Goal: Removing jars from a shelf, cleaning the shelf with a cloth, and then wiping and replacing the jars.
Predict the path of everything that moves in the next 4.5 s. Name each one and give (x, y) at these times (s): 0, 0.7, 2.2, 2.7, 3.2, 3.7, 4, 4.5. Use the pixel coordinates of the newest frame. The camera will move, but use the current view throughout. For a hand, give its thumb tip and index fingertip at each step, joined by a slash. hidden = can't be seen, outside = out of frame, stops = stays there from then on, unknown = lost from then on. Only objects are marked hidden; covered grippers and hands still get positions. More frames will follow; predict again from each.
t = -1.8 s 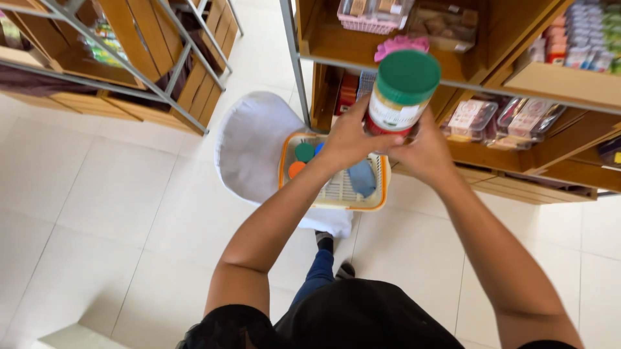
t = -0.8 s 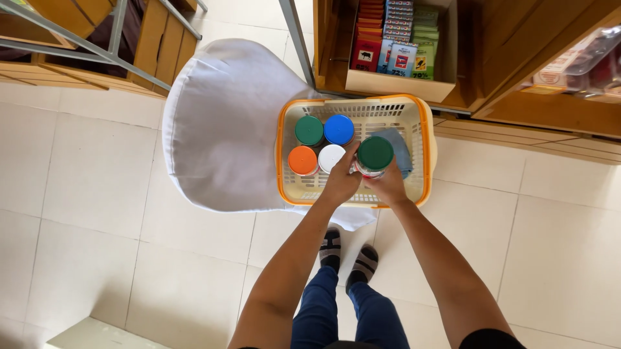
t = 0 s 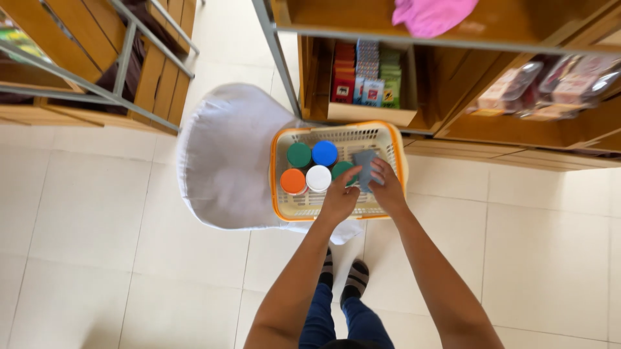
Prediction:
left hand: (355, 188)/(359, 167) (445, 237)/(485, 171) unknown
right hand: (370, 183)/(375, 159) (467, 201)/(483, 148) unknown

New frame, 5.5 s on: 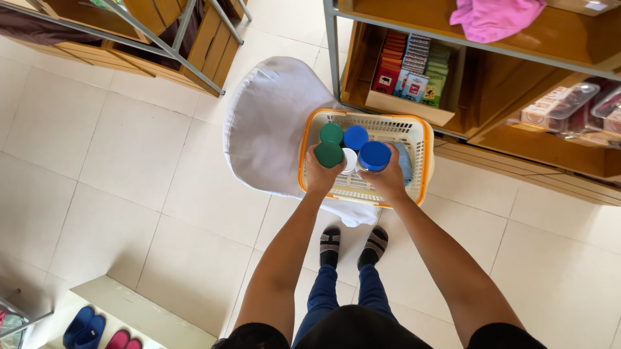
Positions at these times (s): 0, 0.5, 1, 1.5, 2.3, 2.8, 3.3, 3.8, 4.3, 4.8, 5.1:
green-lidded peanut butter jar: (329, 156) (326, 142) stops
blue-lidded peanut butter jar: (374, 158) (352, 146) (357, 147) stops
light blue cloth: (403, 163) (403, 163) (403, 163) (396, 157) (402, 164) (433, 151) (444, 142) hidden outside outside outside
left hand: (345, 163)/(317, 144) (336, 153)/(311, 127) (366, 174)/(357, 151) (389, 186)/(386, 166) (398, 174)/(390, 159) (418, 177)/(428, 157) (424, 199)/(446, 159) unknown
right hand: (357, 174)/(385, 144) (341, 157)/(362, 131) (396, 176)/(404, 159) (396, 176)/(401, 165) (410, 187)/(416, 170) (438, 234)/(436, 208) (460, 281)/(448, 243) unknown

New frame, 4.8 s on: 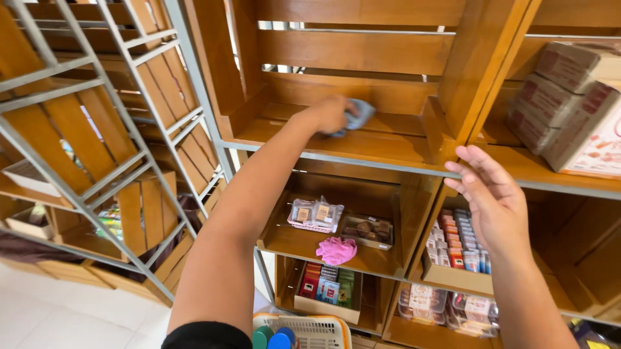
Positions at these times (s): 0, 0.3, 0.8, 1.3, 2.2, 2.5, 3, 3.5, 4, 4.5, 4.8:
light blue cloth: (356, 114) (386, 116) (438, 91) (471, 10) (454, 11) outside (461, 129) (322, 132) (252, 88) (279, 90) (260, 12)
left hand: (342, 125)/(356, 116) (389, 118)/(394, 105) (443, 103)/(447, 87) (459, 37)/outside (441, 21)/outside outside (428, 159)/(466, 146) (296, 156)/(319, 147) (245, 114)/(247, 112) (266, 74)/(281, 69) (258, 46)/(256, 40)
right hand: (471, 178)/(471, 151) (481, 171)/(482, 146) (447, 173)/(452, 148) (468, 156)/(470, 146) (447, 154)/(442, 145) (447, 156)/(445, 144) (506, 148)/(519, 135) (369, 150)/(369, 134) (306, 144)/(305, 130) (344, 132)/(341, 118) (360, 118)/(357, 105)

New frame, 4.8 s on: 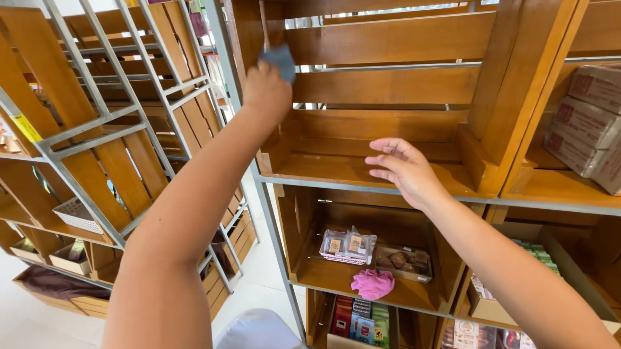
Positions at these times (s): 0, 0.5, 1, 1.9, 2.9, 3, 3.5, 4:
light blue cloth: (278, 64) (321, 94) (403, 43) (464, 34) (424, 123) (403, 125) (340, 131) (365, 148)
left hand: (278, 94)/(275, 89) (305, 87)/(307, 71) (382, 69)/(381, 34) (445, 50)/(462, 26) (405, 134)/(419, 125) (381, 139)/(399, 132) (317, 132)/(335, 123) (363, 166)/(369, 139)
right hand: (383, 157)/(379, 145) (396, 160)/(391, 147) (427, 168)/(422, 153) (436, 178)/(430, 164) (438, 176)/(435, 163) (439, 176)/(437, 163) (413, 165)/(410, 152) (375, 157)/(367, 147)

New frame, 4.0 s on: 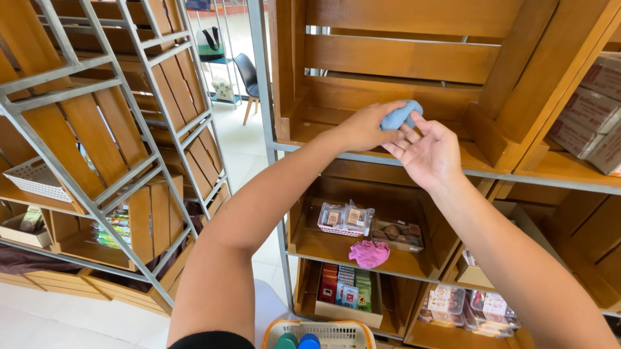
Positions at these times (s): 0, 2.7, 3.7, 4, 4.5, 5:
light blue cloth: (401, 115) hidden (391, 132) (491, 155) (380, 270) (380, 326)
right hand: (419, 123)/(408, 113) (396, 134)/(390, 113) (487, 204)/(484, 187) (527, 229)/(520, 211) (430, 297)/(419, 286) (384, 334)/(373, 330)

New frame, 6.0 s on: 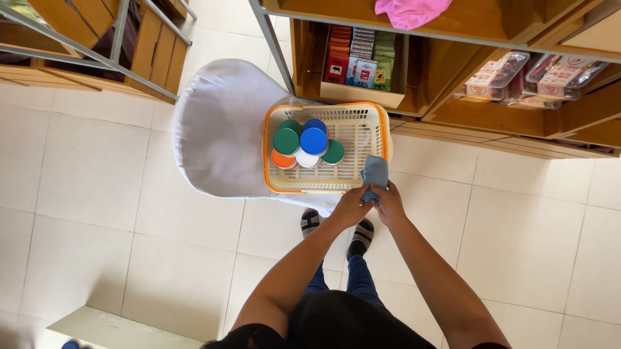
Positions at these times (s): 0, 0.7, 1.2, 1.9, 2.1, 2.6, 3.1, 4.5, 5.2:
light blue cloth: (375, 177) (352, 157) (355, 166) stops
pink cloth: (412, 10) (412, 10) (412, 10) (412, 10) (412, 10) (384, 21) (367, 50) (327, 155) (288, 171)
left hand: (373, 204)/(369, 186) (368, 176)/(368, 171) (378, 180)/(377, 175) (359, 150)/(355, 152) (377, 112)/(372, 113) (423, 74)/(412, 75) (394, 53)/(359, 30) (289, 164)/(300, 147) (275, 166)/(273, 154)
right hand: (374, 186)/(377, 178) (381, 170)/(380, 164) (384, 163)/(382, 164) (406, 104)/(421, 80) (421, 67)/(434, 32) (423, 41)/(424, 10) (420, 29)/(406, 34) (326, 165)/(313, 160) (305, 150)/(317, 111)

